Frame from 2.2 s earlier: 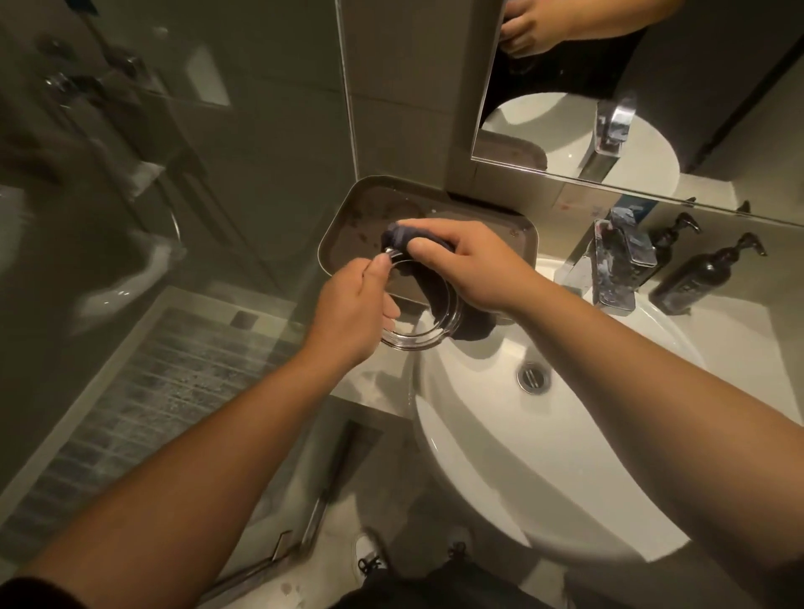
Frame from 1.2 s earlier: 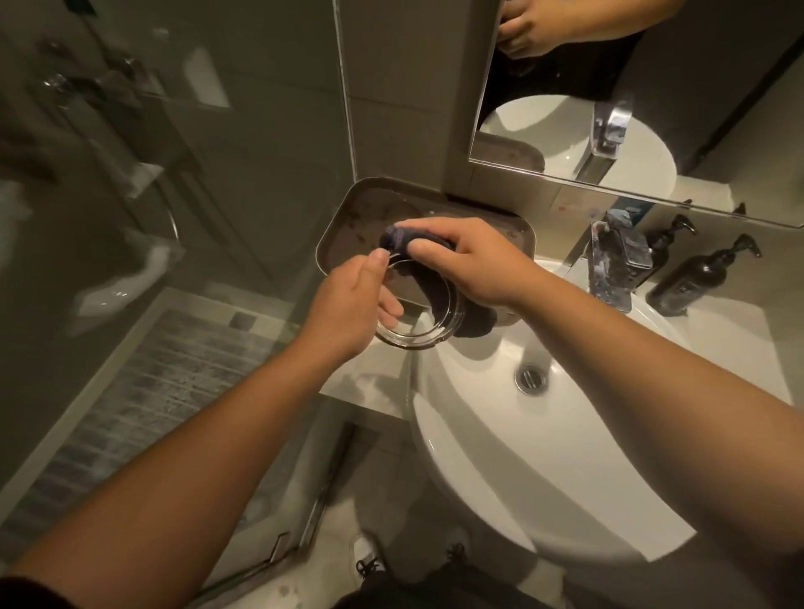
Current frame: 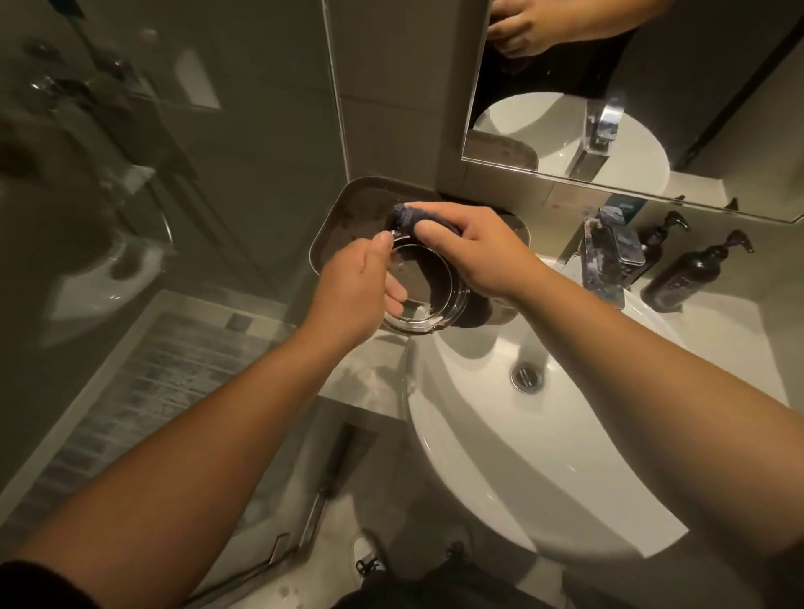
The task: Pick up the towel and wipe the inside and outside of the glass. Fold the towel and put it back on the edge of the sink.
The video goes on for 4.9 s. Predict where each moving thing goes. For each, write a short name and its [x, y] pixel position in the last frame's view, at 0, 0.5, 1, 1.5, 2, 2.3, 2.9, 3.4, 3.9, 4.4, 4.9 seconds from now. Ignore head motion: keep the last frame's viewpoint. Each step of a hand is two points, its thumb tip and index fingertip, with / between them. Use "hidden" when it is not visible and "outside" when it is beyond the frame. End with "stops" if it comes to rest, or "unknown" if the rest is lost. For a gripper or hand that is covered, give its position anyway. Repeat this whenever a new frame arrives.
clear glass ashtray: [421, 286] [403, 263] [381, 311] [348, 347] [333, 359] [338, 359] [339, 352] [335, 367] stops
dark blue towel: [433, 245] [432, 276] [426, 355] [405, 371] [384, 369] [385, 370] [383, 361] [397, 365] [502, 447] outside outside
left hand: [381, 229]/[399, 265] [350, 244]/[377, 256] [332, 293]/[359, 313] [311, 328]/[333, 348] [302, 343]/[300, 362] [307, 345]/[297, 355] [307, 339]/[301, 346] [338, 319]/[335, 303] [459, 389]/[464, 386] [626, 555]/[630, 545] [606, 596]/[601, 581]
right hand: [417, 226]/[398, 211] [449, 249]/[443, 226] [419, 290]/[405, 307] [374, 336]/[373, 330] [349, 333]/[346, 331] [362, 334]/[343, 323] [360, 326]/[361, 312] [377, 344]/[376, 346] [502, 435]/[495, 424] outside [714, 579]/[697, 597]

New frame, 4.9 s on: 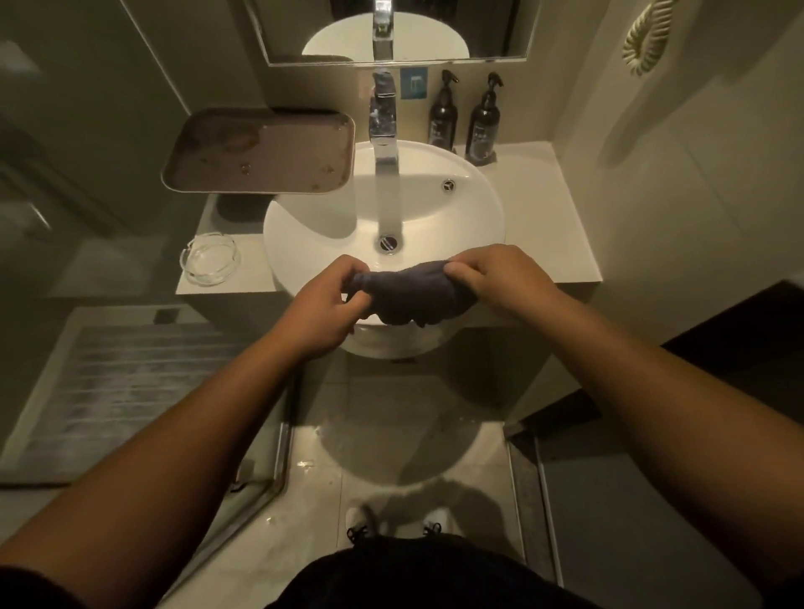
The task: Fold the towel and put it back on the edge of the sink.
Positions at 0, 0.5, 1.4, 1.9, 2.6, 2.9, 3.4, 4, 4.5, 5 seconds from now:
dark blue towel: [415, 294] [374, 299] [357, 325] [366, 304] [420, 304] [381, 311] [380, 347] [392, 319] [389, 321] [385, 321]
left hand: [371, 284]/[370, 280] [321, 299]/[323, 288] [318, 306]/[325, 296] [328, 311]/[342, 276] [382, 321]/[377, 304] [341, 293]/[345, 291] [336, 316]/[340, 311] [349, 285]/[342, 281] [374, 331]/[366, 309] [351, 329]/[362, 308]
right hand: [447, 262]/[446, 282] [401, 260]/[404, 272] [386, 331]/[384, 339] [389, 262]/[374, 256] [396, 253]/[393, 241] [418, 287]/[406, 272] [424, 316]/[419, 311] [423, 288]/[430, 277] [393, 329]/[404, 309] [403, 326]/[401, 312]

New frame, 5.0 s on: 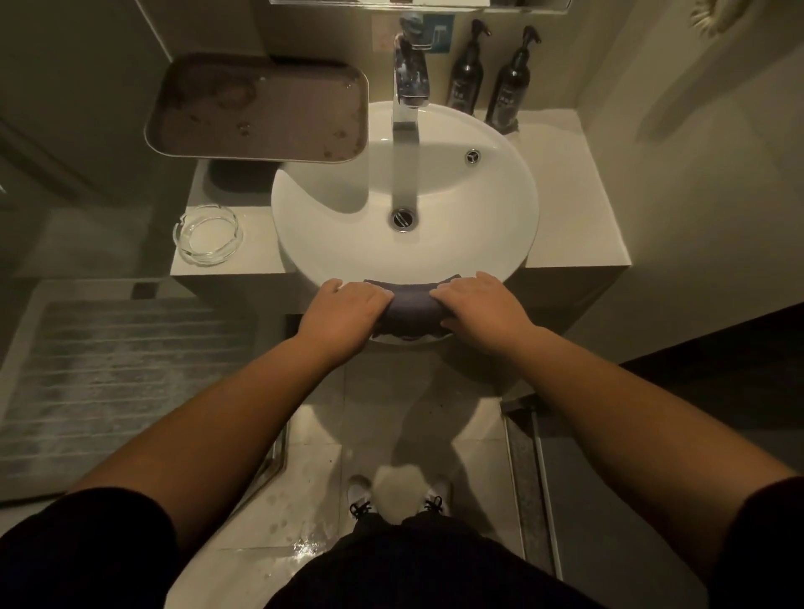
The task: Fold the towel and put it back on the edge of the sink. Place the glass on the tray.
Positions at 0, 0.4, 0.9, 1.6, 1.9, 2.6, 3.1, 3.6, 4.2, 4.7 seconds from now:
clear glass ashtray: [207, 235] [207, 235] [207, 235] [207, 235] [207, 235] [207, 235] [205, 234] [187, 205] [193, 113] [221, 76]
left hand: [377, 319]/[388, 296] [384, 333]/[371, 285] [387, 331]/[351, 250] [329, 312]/[280, 238] [253, 305]/[196, 244] [205, 259]/[144, 224] [213, 258]/[170, 226] [192, 235]/[149, 192] [199, 149]/[154, 92] [222, 103]/[187, 57]
right hand: [433, 316]/[431, 300] [427, 316]/[437, 284] [404, 326]/[425, 252] [361, 307]/[374, 239] [283, 295]/[290, 225] [226, 252]/[206, 200] [235, 248]/[207, 203] [216, 231]/[186, 178] [220, 150]/[212, 78] [238, 106]/[236, 47]

